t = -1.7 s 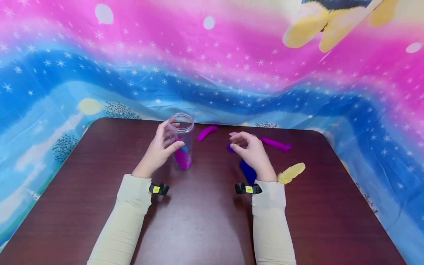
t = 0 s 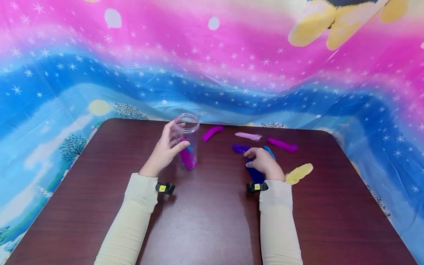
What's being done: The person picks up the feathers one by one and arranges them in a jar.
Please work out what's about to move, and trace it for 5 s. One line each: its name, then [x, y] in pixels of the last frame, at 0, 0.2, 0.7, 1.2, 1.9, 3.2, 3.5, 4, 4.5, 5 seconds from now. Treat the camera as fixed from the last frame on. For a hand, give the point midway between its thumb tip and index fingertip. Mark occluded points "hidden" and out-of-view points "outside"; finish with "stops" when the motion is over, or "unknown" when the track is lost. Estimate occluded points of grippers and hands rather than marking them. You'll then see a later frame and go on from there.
dark blue feather: [255, 174] [255, 174] [255, 174] [255, 174] [254, 173] [256, 172] [257, 170] [258, 169] [258, 166] [258, 164]
right hand: [248, 160] [248, 162] [249, 164] [250, 165] [250, 164] [251, 159] [252, 157] [252, 154] [253, 151] [253, 146]

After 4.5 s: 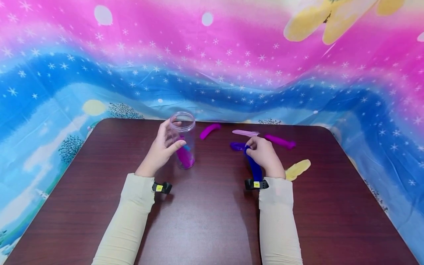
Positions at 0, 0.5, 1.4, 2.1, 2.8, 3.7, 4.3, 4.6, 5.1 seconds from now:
dark blue feather: [255, 164] [254, 162] [252, 154] [248, 147] [245, 142] [238, 138] [233, 136] [231, 133] [227, 126]
right hand: [250, 148] [250, 143] [251, 134] [252, 129] [251, 125] [245, 122] [241, 121] [240, 118] [238, 111]

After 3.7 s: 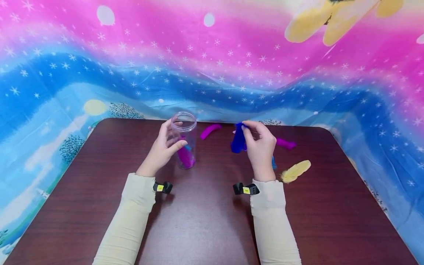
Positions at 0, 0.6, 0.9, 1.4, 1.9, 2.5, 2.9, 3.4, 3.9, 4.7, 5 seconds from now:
dark blue feather: [239, 138] [233, 136] [232, 133] [229, 126] [221, 117] [215, 108] [209, 104] [196, 101] [185, 106] [181, 115] [183, 111]
right hand: [246, 123] [242, 121] [241, 118] [239, 111] [234, 102] [229, 93] [224, 88] [212, 86] [198, 90] [192, 99] [194, 98]

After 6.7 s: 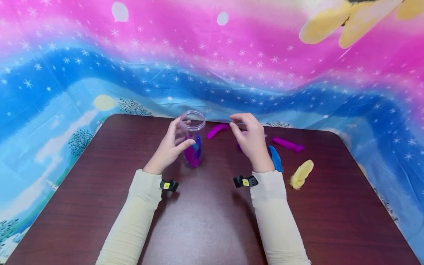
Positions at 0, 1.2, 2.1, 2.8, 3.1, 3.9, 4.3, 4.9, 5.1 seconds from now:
dark purple feather: [239, 147] [239, 147] [239, 147] [239, 147] [239, 147] [264, 152] [264, 151] [263, 147] [264, 147]
right hand: [232, 120] [245, 134] [239, 141] [240, 146] [240, 147] [240, 147] [240, 144] [239, 139] [239, 138]

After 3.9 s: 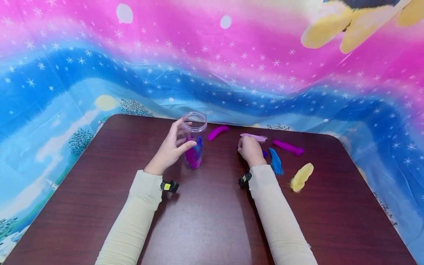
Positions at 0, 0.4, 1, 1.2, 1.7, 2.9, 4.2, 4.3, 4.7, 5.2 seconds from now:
dark purple feather: [265, 154] [265, 153] [264, 149] [265, 149] [242, 138] [243, 132] [243, 122] [243, 124] [241, 125] [237, 120]
right hand: [241, 149] [241, 146] [240, 141] [240, 140] [242, 136] [245, 127] [247, 116] [247, 115] [247, 111] [247, 108]

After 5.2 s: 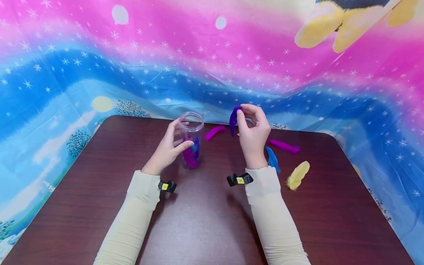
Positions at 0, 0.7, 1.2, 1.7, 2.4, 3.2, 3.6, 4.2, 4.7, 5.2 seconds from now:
dark purple feather: [233, 119] [228, 113] [223, 110] [218, 105] [205, 106] [196, 112] [195, 115] [195, 124] stops
right hand: [242, 107] [238, 104] [234, 102] [231, 99] [220, 100] [207, 106] [202, 108] [202, 109] [204, 106] [197, 114]

